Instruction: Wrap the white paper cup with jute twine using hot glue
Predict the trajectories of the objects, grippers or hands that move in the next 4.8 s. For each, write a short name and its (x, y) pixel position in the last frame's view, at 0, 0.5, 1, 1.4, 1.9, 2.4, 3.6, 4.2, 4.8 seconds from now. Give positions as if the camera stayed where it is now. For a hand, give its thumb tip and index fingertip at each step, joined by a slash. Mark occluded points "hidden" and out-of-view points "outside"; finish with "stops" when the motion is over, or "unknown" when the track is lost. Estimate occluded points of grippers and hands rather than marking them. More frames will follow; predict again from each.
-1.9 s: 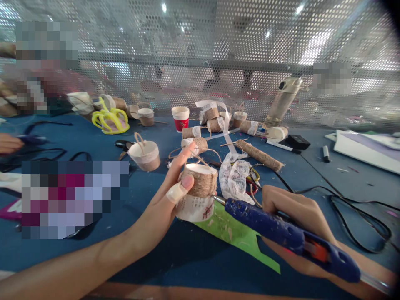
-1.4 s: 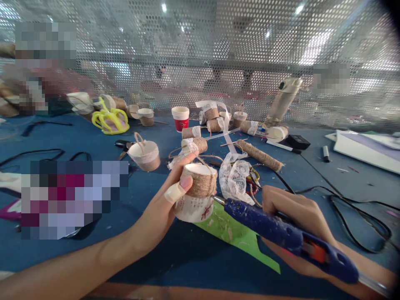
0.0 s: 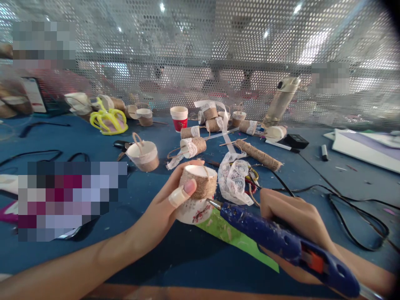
left hand: (190, 177)/(201, 164) (185, 171)/(202, 164) (189, 171)/(204, 165) (183, 169)/(199, 164) (190, 174)/(203, 165) (185, 169)/(203, 168) (188, 170)/(201, 167) (189, 171)/(200, 166) (200, 181)/(195, 164)
right hand: (262, 233)/(283, 232) (263, 230)/(283, 231) (262, 229)/(284, 233) (266, 234)/(283, 233) (263, 234)/(288, 235) (265, 235)/(284, 234) (265, 231)/(284, 232) (264, 221)/(279, 230) (262, 240)/(279, 231)

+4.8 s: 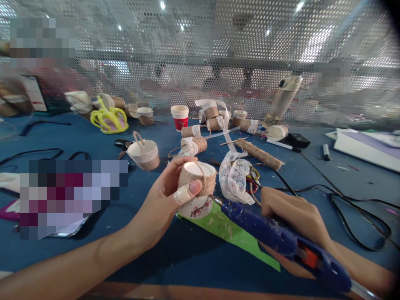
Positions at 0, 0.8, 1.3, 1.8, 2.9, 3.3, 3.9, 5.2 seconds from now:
white paper cup wrapped in jute twine: (197, 190) (195, 190) (195, 191) (214, 239) (209, 206) (211, 208) (215, 211) (222, 216)
blue hot glue gun: (281, 238) (280, 237) (281, 231) (292, 194) (292, 194) (290, 189) (284, 184) (275, 186)
left hand: (201, 180)/(196, 163) (198, 176)/(195, 164) (192, 170)/(199, 165) (226, 217)/(231, 195) (207, 182)/(211, 184) (207, 184)/(212, 184) (208, 189)/(215, 186) (208, 208)/(218, 190)
right hand: (264, 239)/(282, 230) (259, 233)/(278, 230) (260, 224)/(276, 227) (248, 202)/(248, 182) (250, 217)/(257, 211) (250, 208)/(255, 213) (247, 203)/(252, 208) (242, 205)/(253, 209)

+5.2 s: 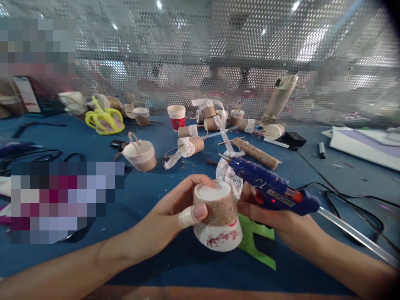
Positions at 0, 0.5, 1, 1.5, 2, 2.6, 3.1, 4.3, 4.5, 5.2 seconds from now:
white paper cup wrapped in jute twine: (217, 216) (216, 213) (204, 207) (204, 220) (213, 250) (205, 233) (199, 208) (193, 194) stops
blue hot glue gun: (270, 185) (265, 184) (269, 188) (281, 185) (293, 179) (253, 182) (287, 181) (280, 231) stops
left hand: (203, 208)/(213, 191) (204, 195)/(218, 185) (201, 186)/(208, 175) (205, 189)/(219, 191) (221, 214)/(233, 216) (201, 190)/(223, 173) (191, 177)/(199, 157) (188, 179)/(184, 148) (184, 176)/(180, 148) (191, 175)/(199, 167)
right hand: (238, 205)/(248, 208) (236, 203)/(244, 202) (234, 203)/(239, 194) (239, 197)/(245, 194) (247, 195)/(253, 193) (229, 197)/(235, 195) (253, 185)/(255, 188) (257, 218)/(272, 226) (258, 218)/(273, 226) (257, 223)/(273, 228)

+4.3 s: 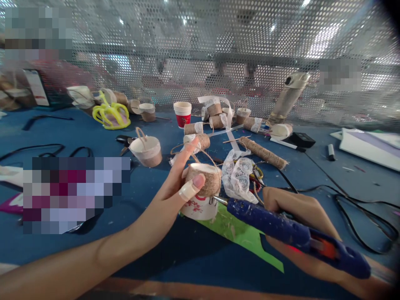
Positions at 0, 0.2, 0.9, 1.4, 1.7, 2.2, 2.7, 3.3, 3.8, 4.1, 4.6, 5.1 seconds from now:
left hand: (197, 176)/(192, 145) (192, 173)/(187, 144) (199, 172)/(207, 165) (197, 168)/(210, 165) (197, 168)/(208, 162) (195, 167)/(209, 165) (194, 166)/(205, 161) (195, 165)/(203, 161) (193, 165)/(203, 163) (194, 163)/(204, 162) (195, 166)/(205, 161) (192, 164)/(205, 162)
right hand: (266, 219)/(282, 228) (267, 219)/(283, 228) (266, 224)/(284, 229) (267, 218)/(284, 229) (266, 228)/(287, 232) (267, 225)/(283, 229) (270, 230)/(284, 229) (267, 225)/(283, 229) (267, 230)/(284, 229) (268, 225)/(283, 227) (267, 225)/(283, 230) (268, 229)/(285, 229)

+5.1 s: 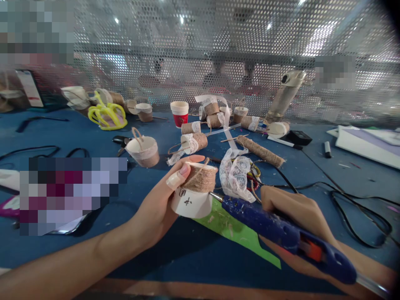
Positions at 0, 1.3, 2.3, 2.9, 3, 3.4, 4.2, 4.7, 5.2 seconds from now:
white paper cup wrapped in jute twine: (195, 191) (194, 191) (195, 193) (194, 192) (194, 192) (194, 188) (215, 222) (212, 213) (208, 201)
blue hot glue gun: (283, 233) (284, 236) (286, 241) (285, 237) (285, 237) (281, 229) (294, 201) (293, 197) (291, 198)
left hand: (188, 163)/(202, 161) (189, 160)/(205, 163) (190, 161)/(204, 163) (189, 161)/(203, 162) (187, 160)/(202, 162) (187, 160)/(198, 161) (222, 197)/(225, 189) (217, 189)/(217, 186) (213, 180)/(208, 179)
right hand: (265, 226)/(281, 226) (264, 223)/(280, 226) (264, 219)/(281, 229) (262, 218)/(282, 226) (261, 218)/(283, 227) (261, 215)/(277, 223) (252, 200)/(273, 205) (248, 206)/(255, 196) (245, 209)/(254, 203)

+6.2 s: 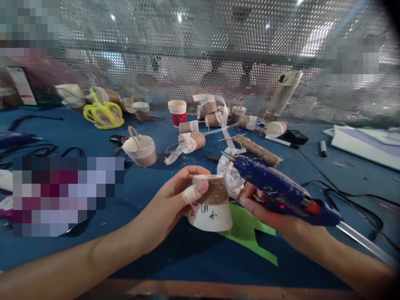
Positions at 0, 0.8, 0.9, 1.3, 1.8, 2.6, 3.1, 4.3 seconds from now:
white paper cup wrapped in jute twine: (210, 203) (215, 205) (215, 205) (216, 207) (215, 205) (218, 208) stops
blue hot glue gun: (279, 188) (276, 188) (276, 188) (276, 190) (279, 193) (279, 191) (276, 192) (272, 193)
left hand: (209, 182)/(209, 180) (207, 184)/(209, 180) (208, 186)/(210, 180) (206, 187)/(208, 182) (204, 185)/(207, 179) (206, 189)/(209, 182) (208, 192)/(211, 185) (211, 193)/(210, 186)

